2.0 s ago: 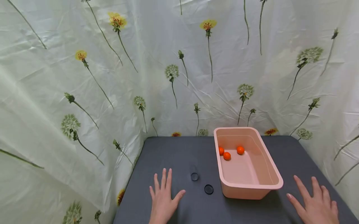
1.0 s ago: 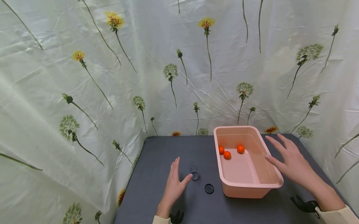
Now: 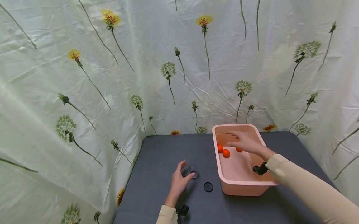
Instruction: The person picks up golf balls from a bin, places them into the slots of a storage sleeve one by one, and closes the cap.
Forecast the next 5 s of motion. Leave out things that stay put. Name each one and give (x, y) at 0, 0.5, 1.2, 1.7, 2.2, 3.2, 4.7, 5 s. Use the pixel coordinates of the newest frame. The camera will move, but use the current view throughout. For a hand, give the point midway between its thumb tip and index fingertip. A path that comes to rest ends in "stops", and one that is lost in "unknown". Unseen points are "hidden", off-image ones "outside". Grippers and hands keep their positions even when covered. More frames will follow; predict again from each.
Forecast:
clear plastic storage tube: (194, 170) (194, 170) (193, 170) (193, 169) (193, 169) (195, 165) (198, 163) (199, 163)
orange golf ball: (226, 153) (226, 153) (226, 153) (226, 153) (226, 155) (227, 148) (217, 149) (214, 152)
left hand: (188, 168) (191, 171) (192, 169) (192, 169) (192, 170) (194, 169) (197, 165) (198, 165)
right hand: (226, 139) (222, 145) (224, 153) (225, 155) (225, 157) (225, 149) (214, 151) (212, 153)

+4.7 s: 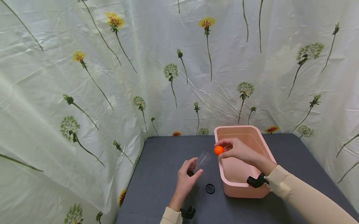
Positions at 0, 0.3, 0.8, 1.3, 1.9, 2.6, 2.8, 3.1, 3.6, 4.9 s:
orange golf ball: (219, 151) (216, 153) (215, 155) (210, 161) (194, 173) (193, 173) (193, 173) (193, 173) (191, 173) (190, 176)
orange golf ball: hidden hidden (241, 150) (241, 150) (241, 150) (241, 150) (241, 150) (241, 150) hidden (231, 153)
right hand: (216, 152) (214, 154) (212, 156) (213, 158) (216, 154) (222, 141) (224, 140) (228, 143) (234, 148) (230, 156)

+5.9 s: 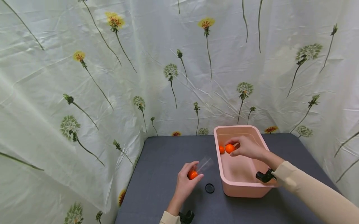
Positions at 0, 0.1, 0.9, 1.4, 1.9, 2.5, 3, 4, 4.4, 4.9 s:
orange golf ball: (230, 148) (229, 148) (221, 156) (217, 159) (210, 164) (198, 172) (197, 171) (194, 171) stops
right hand: (227, 151) (226, 152) (218, 158) (214, 162) (212, 162) (218, 150) (221, 142) (223, 150) (223, 155) (225, 157)

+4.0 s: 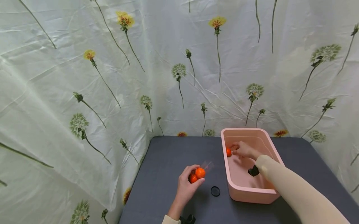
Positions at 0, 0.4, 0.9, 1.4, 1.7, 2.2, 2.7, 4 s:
clear plastic storage tube: (201, 172) (201, 173) (202, 173) (204, 174) (206, 175) stops
orange golf ball: (193, 179) (193, 180) (194, 180) (197, 181) (197, 182) stops
orange golf ball: (200, 173) (201, 174) (201, 174) (204, 175) (204, 175) (207, 175) stops
orange golf ball: (229, 152) (231, 158) (233, 157) (234, 152) (236, 151) (239, 152) (240, 155) (227, 168)
left hand: (201, 175) (201, 175) (201, 176) (204, 176) (205, 177) (207, 177) stops
right hand: (230, 153) (230, 158) (232, 160) (232, 154) (232, 152) (235, 152) (235, 155) (222, 166)

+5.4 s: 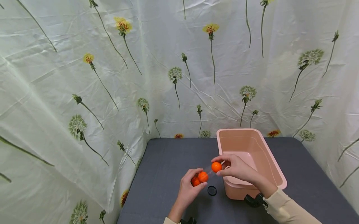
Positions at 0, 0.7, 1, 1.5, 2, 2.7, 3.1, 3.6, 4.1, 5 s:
clear plastic storage tube: (204, 176) (204, 177) (203, 177) (199, 178) (191, 178) (183, 179) (180, 178) (178, 180) (179, 183) (180, 186)
orange golf ball: (195, 182) (195, 182) (195, 182) (191, 184) (184, 184) (178, 185) (176, 185) (175, 187) (176, 190) (178, 193)
orange golf ball: (203, 177) (203, 177) (202, 177) (198, 179) (189, 179) (182, 179) (179, 179) (177, 181) (178, 184) (180, 188)
orange golf ball: (217, 167) (211, 172) (210, 172) (205, 173) (196, 172) (187, 172) (183, 172) (181, 175) (181, 178) (183, 181)
left hand: (204, 178) (204, 178) (204, 179) (199, 180) (190, 179) (183, 178) (179, 178) (178, 180) (179, 183) (181, 186)
right hand: (213, 169) (214, 171) (214, 168) (214, 167) (210, 173) (202, 179) (199, 183) (199, 190) (203, 191) (206, 194)

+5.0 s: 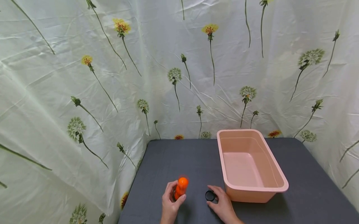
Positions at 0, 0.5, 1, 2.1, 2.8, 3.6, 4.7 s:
clear plastic storage tube: (181, 189) (182, 188) (184, 188) (185, 191) (187, 193) (189, 194) (194, 197)
orange golf ball: (178, 195) (179, 195) (181, 194) (182, 198) (183, 200) (185, 200) (188, 202)
orange golf ball: (181, 190) (182, 189) (183, 189) (184, 192) (187, 194) (189, 195) (193, 198)
orange golf ball: (183, 183) (184, 182) (186, 182) (189, 185) (190, 188) (193, 189) (199, 193)
round black cap: (210, 195) (210, 196) (210, 198) (205, 197) (202, 196) (203, 192) (207, 191)
left hand: (181, 188) (183, 189) (184, 188) (186, 191) (188, 193) (190, 193) (196, 198)
right hand: (206, 196) (207, 199) (206, 201) (202, 199) (198, 198) (199, 193) (200, 192)

